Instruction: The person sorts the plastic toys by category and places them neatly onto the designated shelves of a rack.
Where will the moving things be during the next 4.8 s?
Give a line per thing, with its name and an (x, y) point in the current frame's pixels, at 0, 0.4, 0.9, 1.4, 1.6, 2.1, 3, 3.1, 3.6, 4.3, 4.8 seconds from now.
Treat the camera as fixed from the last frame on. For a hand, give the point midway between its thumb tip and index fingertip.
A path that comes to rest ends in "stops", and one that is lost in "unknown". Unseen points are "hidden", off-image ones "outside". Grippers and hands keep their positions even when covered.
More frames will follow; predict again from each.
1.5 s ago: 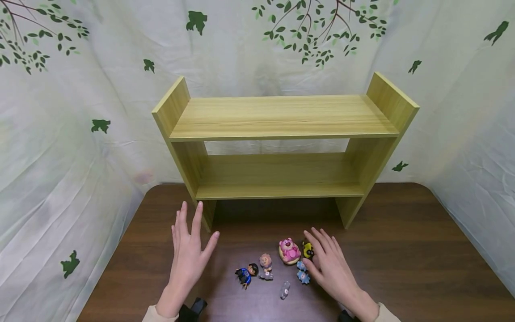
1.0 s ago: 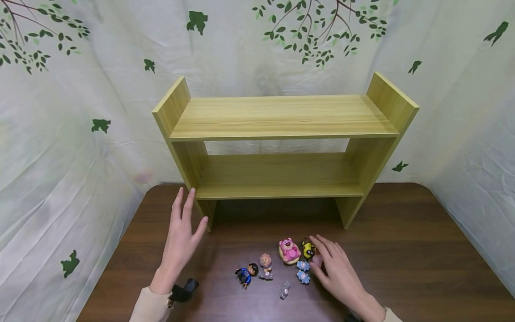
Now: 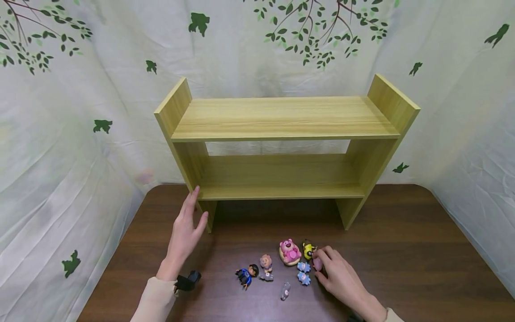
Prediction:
small pink duck toy: (318, 263) (318, 263) (315, 256) (310, 251) (308, 249) (303, 243) (292, 232) (291, 230) (284, 223) (273, 212) (264, 203)
right hand: (307, 266) (308, 264) (306, 258) (298, 250) (297, 247) (290, 244) (280, 232) (279, 230) (272, 222) (262, 211) (254, 202)

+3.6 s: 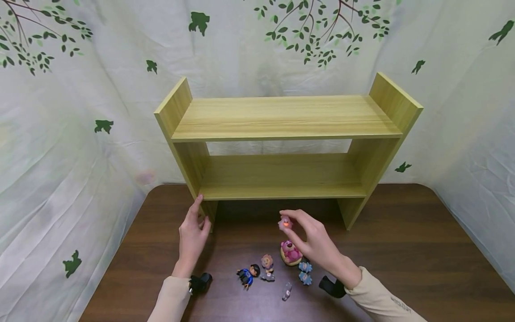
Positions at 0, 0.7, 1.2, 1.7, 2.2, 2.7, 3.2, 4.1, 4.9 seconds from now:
small pink duck toy: (285, 224) (273, 212) (265, 203) (253, 197) (240, 191) (229, 187) (223, 185) (215, 183) (215, 183)
right hand: (273, 222) (263, 211) (255, 202) (242, 197) (230, 191) (218, 185) (212, 182) (204, 179) (203, 180)

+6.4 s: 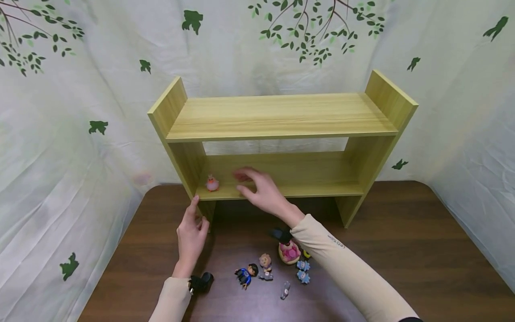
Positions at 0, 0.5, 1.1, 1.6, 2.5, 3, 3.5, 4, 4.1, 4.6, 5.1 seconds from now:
small pale pink hooded figurine: (266, 262) (266, 262) (266, 262) (266, 262) (266, 262) (266, 262) (266, 262) (265, 262) (265, 262) (265, 259) (265, 250)
right hand: (228, 180) (244, 187) (260, 196) (263, 211) (262, 240) (258, 254) (257, 259) (254, 264) (254, 264) (255, 259) (256, 250)

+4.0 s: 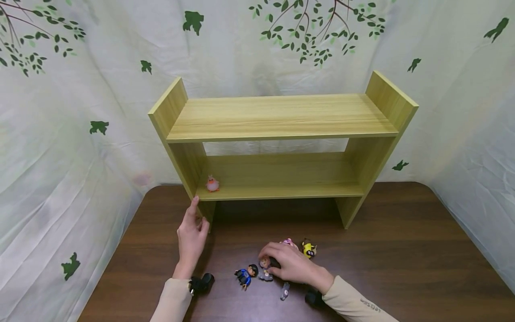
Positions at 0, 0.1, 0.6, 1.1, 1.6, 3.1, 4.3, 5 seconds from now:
small pale pink hooded figurine: (265, 263) (265, 263) (265, 259) (265, 250) (267, 240) (269, 218) (259, 201) (250, 191)
right hand: (254, 264) (254, 264) (255, 260) (256, 251) (259, 241) (260, 219) (250, 200) (240, 190)

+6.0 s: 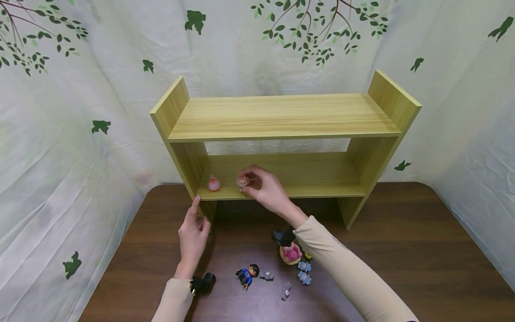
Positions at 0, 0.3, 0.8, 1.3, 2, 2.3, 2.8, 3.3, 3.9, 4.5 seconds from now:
right hand: (233, 182) (231, 181) (229, 181) (230, 180) (244, 181) (250, 183) (260, 189) (267, 199) (272, 216) (277, 235)

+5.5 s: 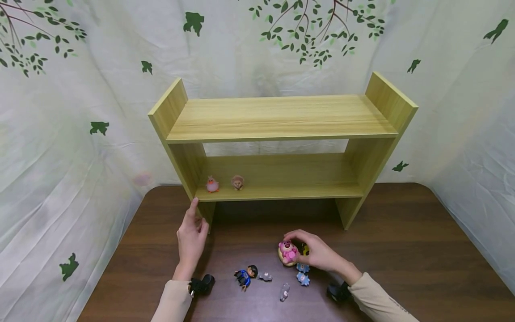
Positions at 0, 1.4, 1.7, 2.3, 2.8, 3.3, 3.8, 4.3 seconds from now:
pink bear toy on a tan base: (288, 253) (287, 243) (286, 240) (286, 231) (286, 226) (284, 221) (283, 212) (280, 203)
right hand: (280, 250) (275, 242) (275, 239) (275, 231) (275, 225) (274, 220) (272, 211) (269, 202)

